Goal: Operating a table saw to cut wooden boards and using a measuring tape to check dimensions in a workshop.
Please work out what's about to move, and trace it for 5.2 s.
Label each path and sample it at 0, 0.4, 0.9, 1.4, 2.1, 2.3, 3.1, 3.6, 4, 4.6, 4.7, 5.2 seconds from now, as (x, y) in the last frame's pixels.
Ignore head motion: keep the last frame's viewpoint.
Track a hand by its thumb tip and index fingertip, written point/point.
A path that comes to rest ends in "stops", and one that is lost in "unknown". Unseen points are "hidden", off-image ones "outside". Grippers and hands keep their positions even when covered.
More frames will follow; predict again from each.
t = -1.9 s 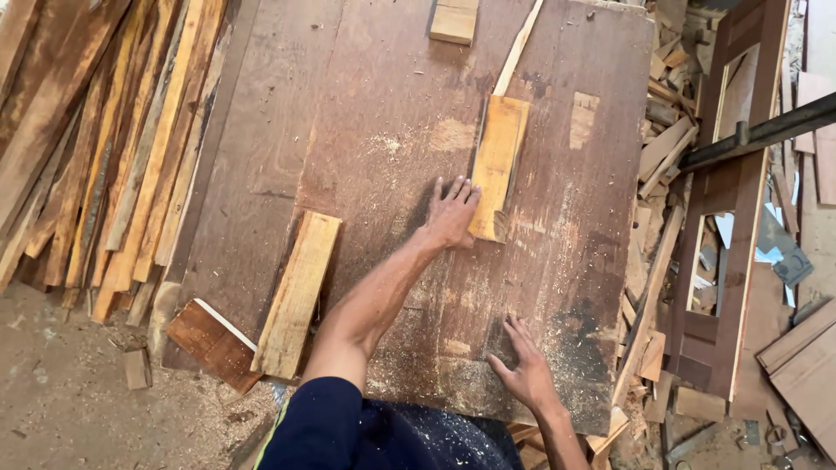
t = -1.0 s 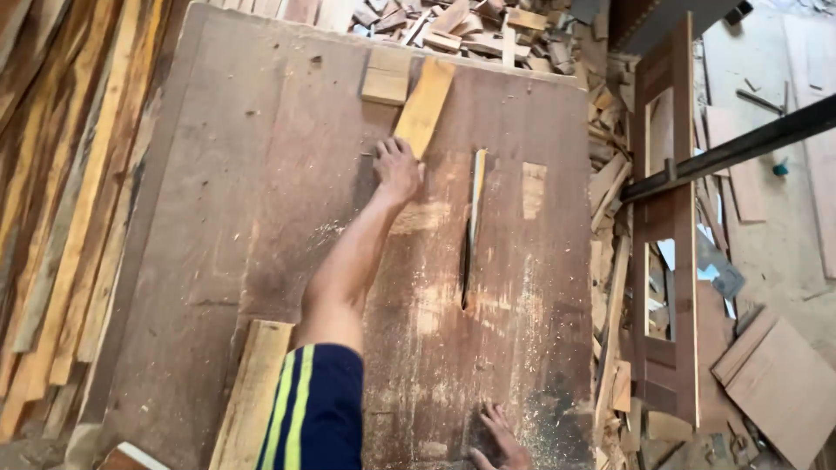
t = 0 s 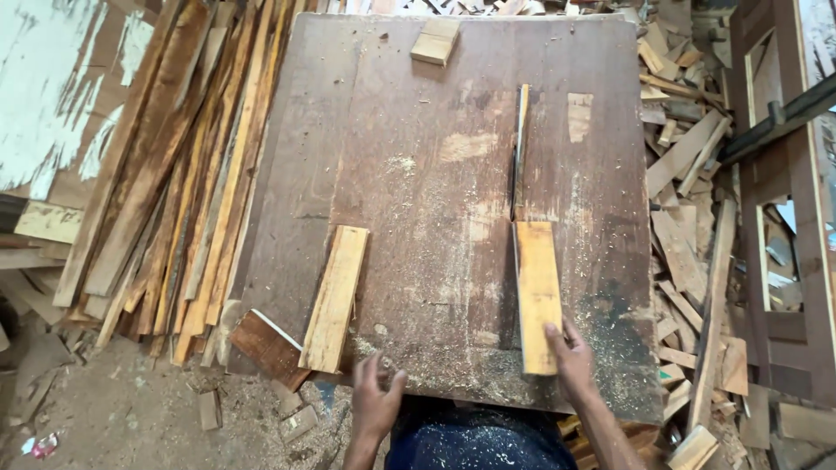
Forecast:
orange-yellow wooden board: (538, 296) (552, 159) (589, 414) outside outside outside outside outside hidden hidden hidden hidden
thick pale yellow wooden block: (334, 298) (334, 298) (334, 298) (334, 298) (334, 298) (334, 298) (334, 298) (334, 298) (334, 298) (338, 287) (335, 280) (450, 295)
dark brown wooden board: hidden hidden hidden hidden hidden hidden outside outside (662, 439) (570, 357) (534, 338) (488, 317)
thin pale wood strip: (522, 117) (515, 35) hidden hidden hidden hidden hidden hidden hidden hidden hidden hidden
left hand: (402, 371)/(381, 351) (372, 396)/(349, 378) (454, 401)/(455, 375) (655, 436)/(682, 423) (672, 433)/(668, 430) (642, 414)/(643, 408) (545, 321)/(547, 317) (666, 446)/(677, 444) (418, 362)/(402, 338) (354, 321)/(306, 301) (350, 320)/(305, 296) (419, 330)/(418, 276)
right hand: (548, 331)/(556, 315) (566, 189)/(565, 188) outside/(617, 461) outside outside outside outside outside outside (490, 405)/(491, 404) (454, 386)/(452, 387) (489, 341)/(486, 273)

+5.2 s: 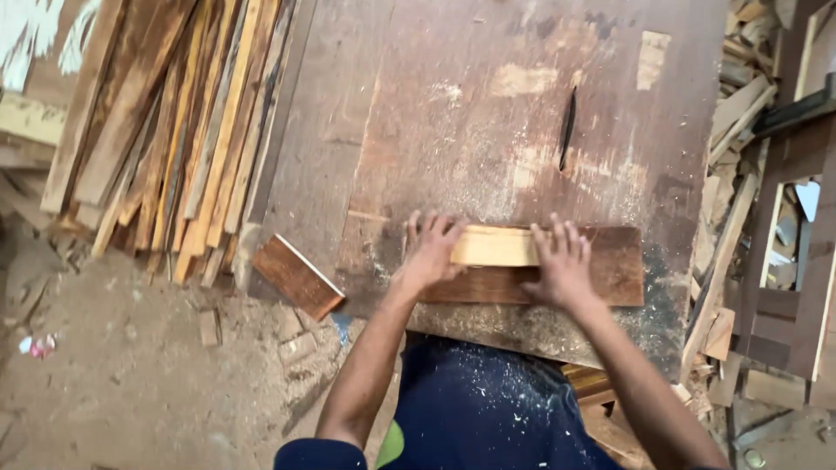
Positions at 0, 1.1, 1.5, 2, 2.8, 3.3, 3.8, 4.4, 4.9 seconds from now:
thick pale yellow wooden block: (489, 245) (502, 244) (504, 233) (496, 176) (500, 155) (501, 143) (504, 118) (494, 76) (468, 217)
dark brown wooden board: (529, 272) (556, 277) (554, 266) (544, 213) (548, 190) (549, 177) (553, 153) (512, 107) (505, 209)
square dark brown offcut: hidden hidden hidden hidden hidden hidden hidden (629, 109) (497, 251)
left hand: (454, 277)/(461, 223) (524, 299)/(533, 224) (515, 302)/(537, 226) (502, 242)/(531, 175) (506, 219)/(540, 150) (507, 205)/(541, 136) (512, 179)/(546, 107) (519, 132)/(533, 60) (487, 243)/(441, 213)
right hand: (524, 295)/(535, 228) (626, 327)/(606, 239) (620, 314)/(607, 239) (610, 268)/(608, 191) (616, 240)/(613, 168) (619, 225)/(616, 155) (622, 198)/(620, 129) (639, 152)/(654, 94) (523, 291)/(516, 215)

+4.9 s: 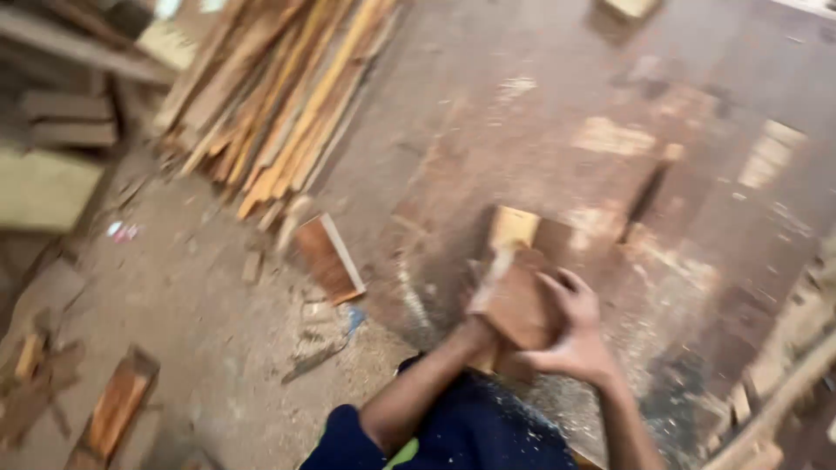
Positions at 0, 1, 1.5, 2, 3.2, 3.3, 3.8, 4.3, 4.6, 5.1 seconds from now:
thick pale yellow wooden block: (504, 255) (437, 256) stops
dark brown wooden board: (542, 261) (573, 339) (591, 319) (594, 306) (642, 221) (645, 212) (662, 185) (677, 162) (688, 149) (542, 262)
square dark brown offcut: (520, 300) (372, 264) stops
left hand: (513, 289)/(476, 244) (504, 400)/(529, 330) (520, 374)/(542, 316) (526, 363)/(546, 305) (575, 280)/(597, 224) (577, 273)/(600, 216) (590, 248)/(616, 188) (602, 225)/(630, 165) (614, 209)/(643, 149) (518, 315)/(498, 276)
right hand: (524, 357)/(544, 277) (550, 426)/(582, 385) (568, 410)/(599, 373) (573, 397)/(602, 360) (622, 308)/(653, 273) (627, 302)/(657, 269) (648, 277)/(673, 243) (661, 254)/(683, 221) (664, 240)/(688, 210) (598, 367)/(647, 365)

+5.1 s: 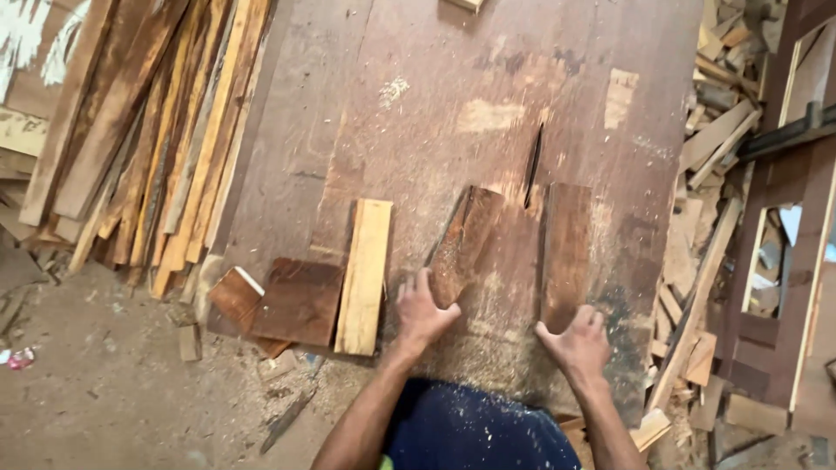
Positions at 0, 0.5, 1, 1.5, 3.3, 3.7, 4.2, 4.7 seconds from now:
thick pale yellow wooden block: (364, 277) (364, 277) (364, 277) (364, 277) (364, 277) (364, 277) (363, 274) (449, 300)
dark brown wooden board: (461, 247) (437, 325) (532, 422) outside hidden hidden hidden hidden
narrow dark brown cut board: (566, 256) (583, 351) (552, 440) outside hidden hidden hidden hidden
light tan wooden plank: hidden hidden hidden outside outside outside (553, 351) (486, 309)
left hand: (454, 303)/(427, 273) (436, 394)/(437, 339) outside/(519, 447) (592, 448)/(626, 430) (564, 347)/(568, 343) (635, 442)/(647, 436) (381, 283)/(336, 249) (437, 319)/(461, 282)
right hand: (538, 326)/(578, 310) (496, 425)/(506, 395) outside/(538, 463) outside outside outside (466, 360)/(470, 342) (478, 348)/(495, 269)

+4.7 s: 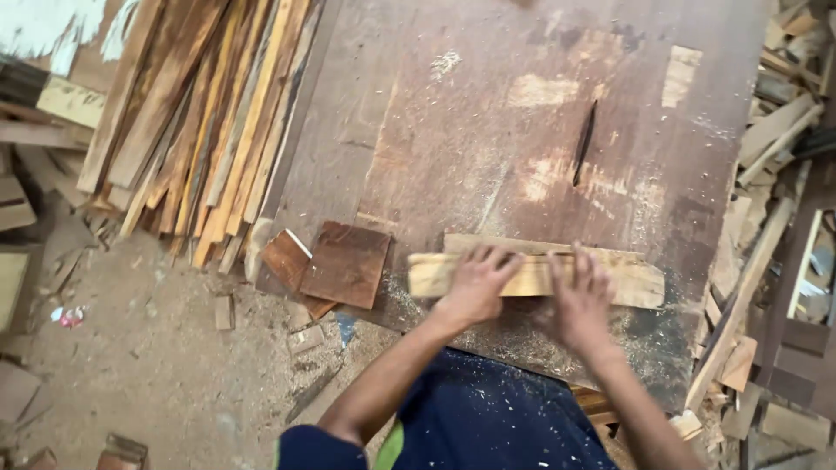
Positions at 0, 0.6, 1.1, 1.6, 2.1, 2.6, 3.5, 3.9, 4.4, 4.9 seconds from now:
thick pale yellow wooden block: (496, 275) (533, 257) (532, 259) (523, 258) (497, 207) (497, 177) (505, 145) (509, 132) (514, 110) (445, 172)
light tan wooden plank: (555, 270) (570, 281) (578, 279) (579, 277) (550, 226) (546, 194) (547, 165) (546, 152) (533, 126) (492, 211)
small light tan offcut: hidden hidden hidden hidden hidden hidden hidden hidden (623, 137) (822, 51)
left hand: (486, 291)/(513, 255) (472, 243)/(456, 246) (474, 245)/(445, 239) (557, 304)/(569, 241) (523, 244)/(540, 203) (522, 218)/(544, 171) (529, 188)/(552, 138) (537, 173)/(556, 124) (539, 152)/(559, 96) (475, 152)/(445, 131)
right hand: (528, 322)/(551, 242) (575, 282)/(579, 236) (575, 281)/(579, 238) (641, 315)/(640, 249) (607, 272)/(613, 228) (606, 239)/(613, 196) (610, 209)/(619, 165) (613, 193)/(623, 150) (621, 170)/(632, 127) (765, 177)/(808, 166)

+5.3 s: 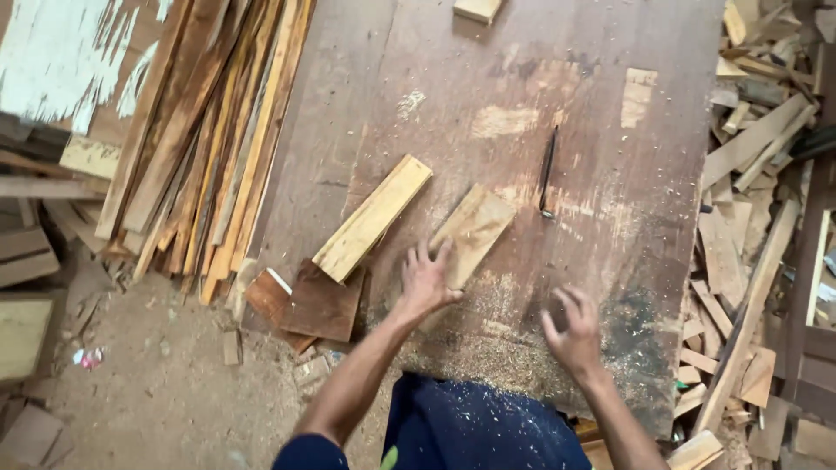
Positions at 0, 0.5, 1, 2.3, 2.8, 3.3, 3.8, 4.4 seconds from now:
light tan wooden plank: (460, 248) (510, 305) (521, 285) (528, 250) (530, 231) (536, 211) (538, 196) (543, 179)
left hand: (463, 302)/(446, 239) (502, 384)/(484, 307) (486, 363)/(489, 302) (500, 327)/(498, 269) (503, 305)/(502, 250) (509, 285)/(507, 231) (507, 264)/(508, 216) (504, 245)/(511, 200)
right hand: (543, 316)/(555, 291) (523, 410)/(551, 347) (522, 368)/(530, 336) (527, 333)/(534, 301) (531, 312)/(537, 280) (539, 290)/(545, 265) (543, 274)/(545, 252) (552, 257)/(549, 243)

